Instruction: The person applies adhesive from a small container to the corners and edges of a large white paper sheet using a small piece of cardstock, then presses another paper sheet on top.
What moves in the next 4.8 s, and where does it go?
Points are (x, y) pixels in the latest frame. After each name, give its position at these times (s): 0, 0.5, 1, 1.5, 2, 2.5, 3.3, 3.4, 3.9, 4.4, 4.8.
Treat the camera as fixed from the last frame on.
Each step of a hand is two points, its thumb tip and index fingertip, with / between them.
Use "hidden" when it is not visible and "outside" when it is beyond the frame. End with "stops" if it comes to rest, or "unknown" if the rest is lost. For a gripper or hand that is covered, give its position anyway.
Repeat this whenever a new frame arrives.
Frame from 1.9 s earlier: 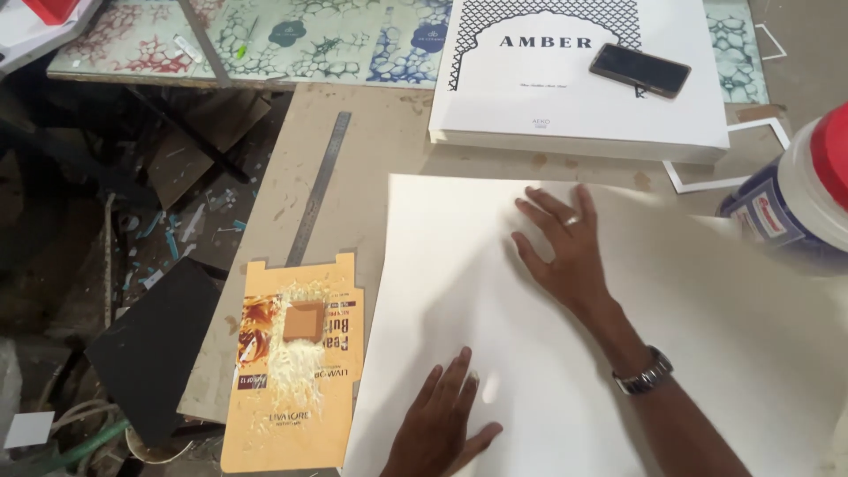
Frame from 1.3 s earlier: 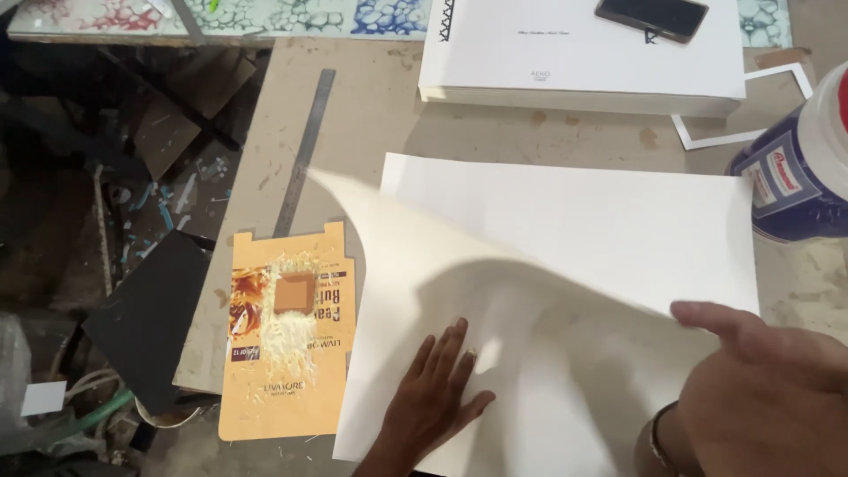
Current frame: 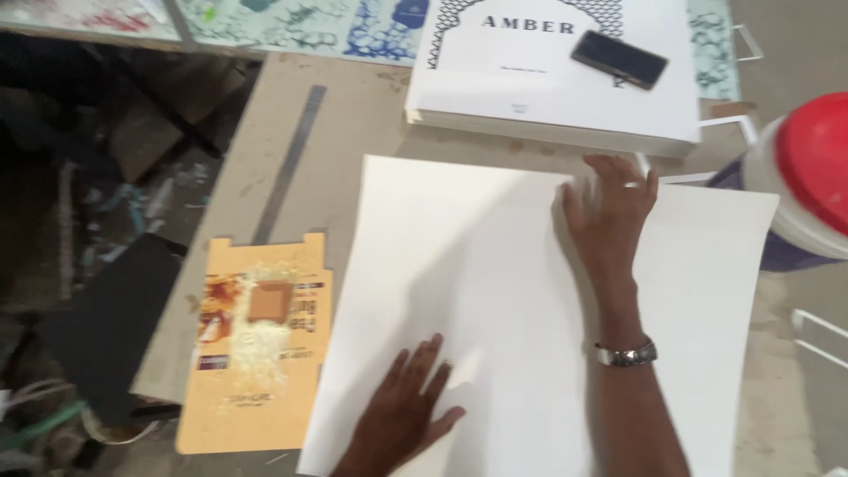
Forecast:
large white paper sheet with patterned underside: (537, 331) (530, 331) (529, 332) (525, 337) (528, 339) (531, 338) (532, 343) (535, 345) (554, 346) (576, 352) (522, 357)
left hand: (459, 413)/(440, 362) (402, 448)/(387, 396) (369, 444)/(361, 404) (365, 443)/(363, 409) (342, 420)/(338, 390) (379, 445)/(346, 378) (325, 414)/(350, 376) (334, 417)/(351, 377) outside/(349, 379) (324, 412)/(299, 360) (322, 332)/(311, 314)
right hand: (584, 181)/(597, 162) (538, 205)/(553, 187) (558, 197)/(583, 178) (615, 207)/(660, 202) (619, 205)/(661, 206) (624, 204)/(667, 209) (465, 251)/(478, 219) (461, 254)/(474, 222) (394, 302)/(370, 279) (350, 325)/(347, 306) (353, 319)/(350, 301)

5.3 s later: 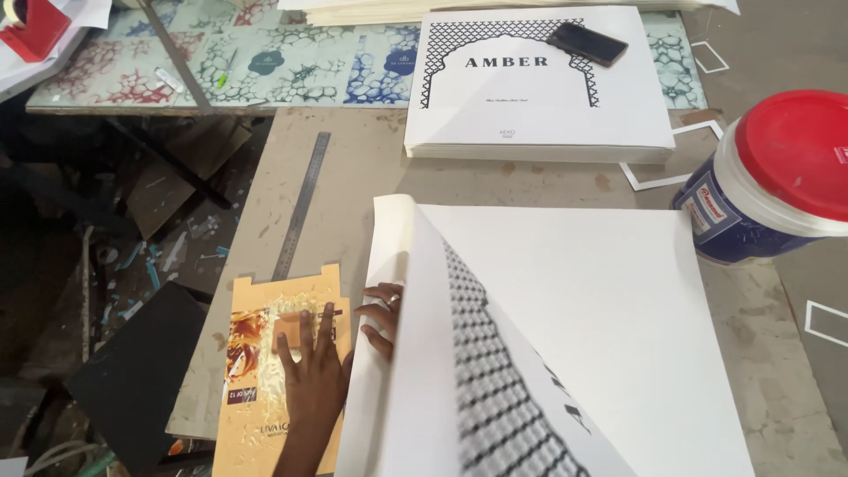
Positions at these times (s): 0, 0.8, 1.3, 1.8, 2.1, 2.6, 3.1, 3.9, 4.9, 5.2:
large white paper sheet with patterned underside: (517, 351) (530, 349) (525, 342) (521, 334) (526, 337) (536, 327) (549, 336) (540, 341) (532, 347) (532, 348)
yellow printed cardstock with glue: (284, 374) (288, 366) (270, 355) (279, 360) stops
left hand: (351, 353)/(324, 330) (353, 354)/(336, 308) (324, 349)/(309, 311) (374, 371)/(353, 329) (396, 351)/(372, 313) (397, 345)/(350, 305) (392, 367)/(358, 321) outside/(372, 399) unknown
right hand: (368, 332)/(362, 314) (370, 329)/(367, 310) (417, 285)/(394, 270) (482, 220)/(436, 226) (465, 229)/(450, 223) (568, 185)/(570, 183) (597, 222)/(630, 207) (597, 213)/(639, 205) (559, 229)/(575, 201) (463, 276)/(485, 243)

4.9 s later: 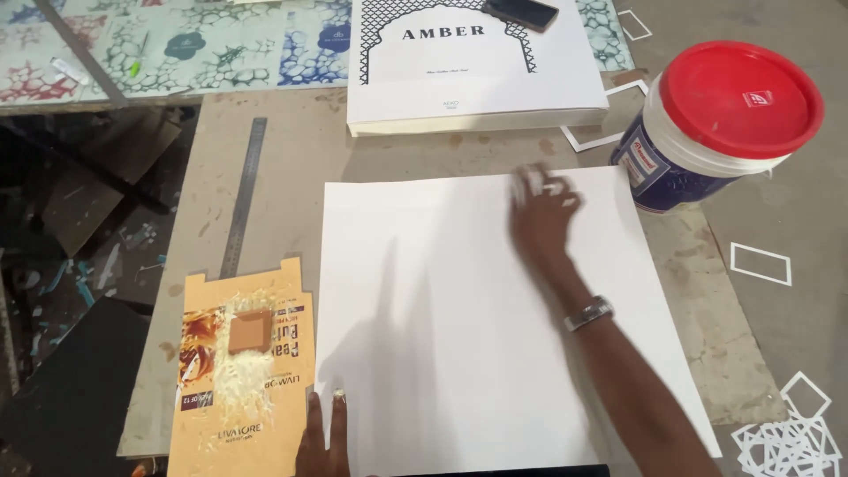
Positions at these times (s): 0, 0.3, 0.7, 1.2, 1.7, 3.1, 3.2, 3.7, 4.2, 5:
large white paper sheet with patterned underside: (497, 318) (496, 318) (496, 313) (514, 308) (500, 309) (506, 318) (500, 323) (502, 317) stops
yellow printed cardstock with glue: (245, 374) (245, 374) (245, 374) (245, 374) (233, 359) (238, 339) (237, 336) (241, 333) stops
right hand: (511, 200)/(523, 172) (423, 257)/(441, 222) (419, 257)/(439, 218) (412, 275)/(411, 248) (412, 277)/(411, 247) (413, 284)/(413, 255) stops

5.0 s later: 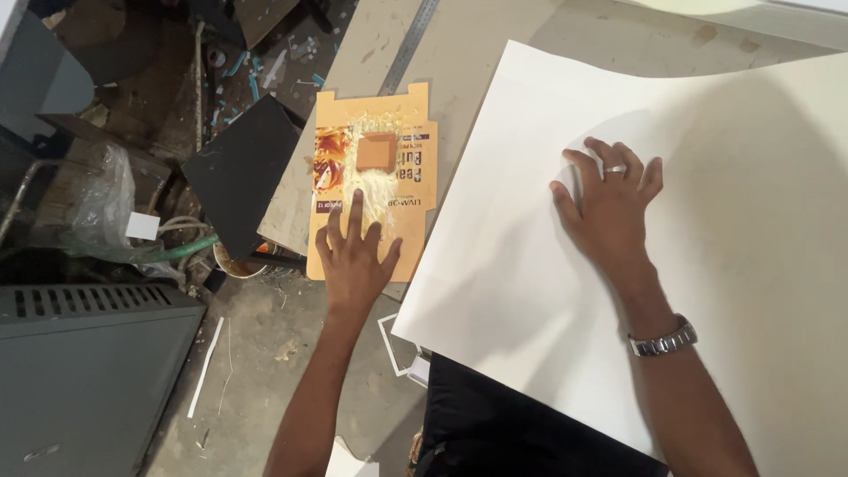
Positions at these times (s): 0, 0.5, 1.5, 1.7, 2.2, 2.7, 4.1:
large white paper sheet with patterned underside: (643, 258) (639, 260) (668, 261) (666, 262) (660, 262) (661, 260) (655, 257)
yellow printed cardstock with glue: (372, 184) (372, 183) (387, 172) stops
left hand: (394, 239)/(373, 228) (367, 254)/(383, 235) (485, 94)/(493, 66) (500, 74)/(509, 51) (501, 68)/(511, 55) (493, 57)/(508, 44) (475, 118)/(490, 114)
right hand: (555, 189)/(569, 157) (557, 186)/(578, 149) (557, 191)/(579, 153) (557, 190)/(581, 154) (557, 189)/(582, 152) (560, 185)/(586, 150) (566, 181)/(592, 148)

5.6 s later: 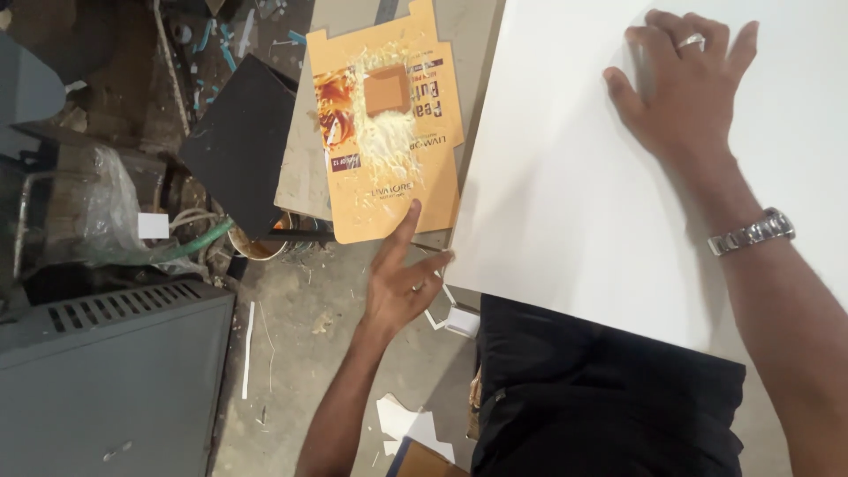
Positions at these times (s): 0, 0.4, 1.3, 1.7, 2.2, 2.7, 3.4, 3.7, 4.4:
large white paper sheet with patterned underside: (656, 159) (655, 158) (690, 147) (695, 141) (680, 137) (677, 136) (717, 168) (712, 166) outside
left hand: (430, 272)/(446, 256) (429, 298)/(442, 275) outside outside (459, 116)/(480, 108) (444, 242)/(461, 232) (553, 329)/(560, 250) (545, 287)/(530, 240) (613, 276)/(598, 230)
right hand: (621, 81)/(639, 48) (621, 85)/(635, 52) (604, 85)/(628, 44) (606, 83)/(629, 42) (607, 78)/(631, 44) (619, 75)/(638, 43) (612, 248)/(608, 181) (645, 343)/(625, 251) outside

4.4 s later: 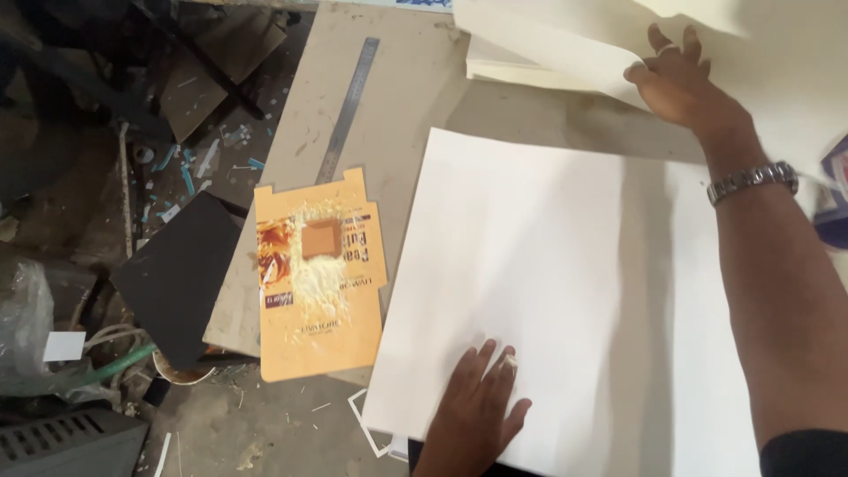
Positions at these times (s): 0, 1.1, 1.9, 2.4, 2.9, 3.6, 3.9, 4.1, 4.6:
large white paper sheet with patterned underside: (689, 60) (590, 312) (580, 298) (577, 299) (575, 298) (575, 295) (593, 303) (593, 312) (593, 315)
yellow printed cardstock with glue: (319, 276) (319, 276) (323, 269) (330, 263) stops
left hand: (526, 405)/(508, 362) (520, 406)/(497, 363) (331, 305)/(305, 281) (337, 288)/(321, 268) (343, 323)/(339, 312) (368, 250)/(380, 224) (432, 168)/(438, 143) (439, 151)/(447, 129) (443, 145)/(451, 134)
right hand: (631, 72)/(636, 70) (564, 112)/(568, 80) (482, 248)/(488, 223) (485, 257)/(496, 218) (488, 254)/(503, 214) (503, 229)/(523, 203) (500, 233)/(521, 203) stops

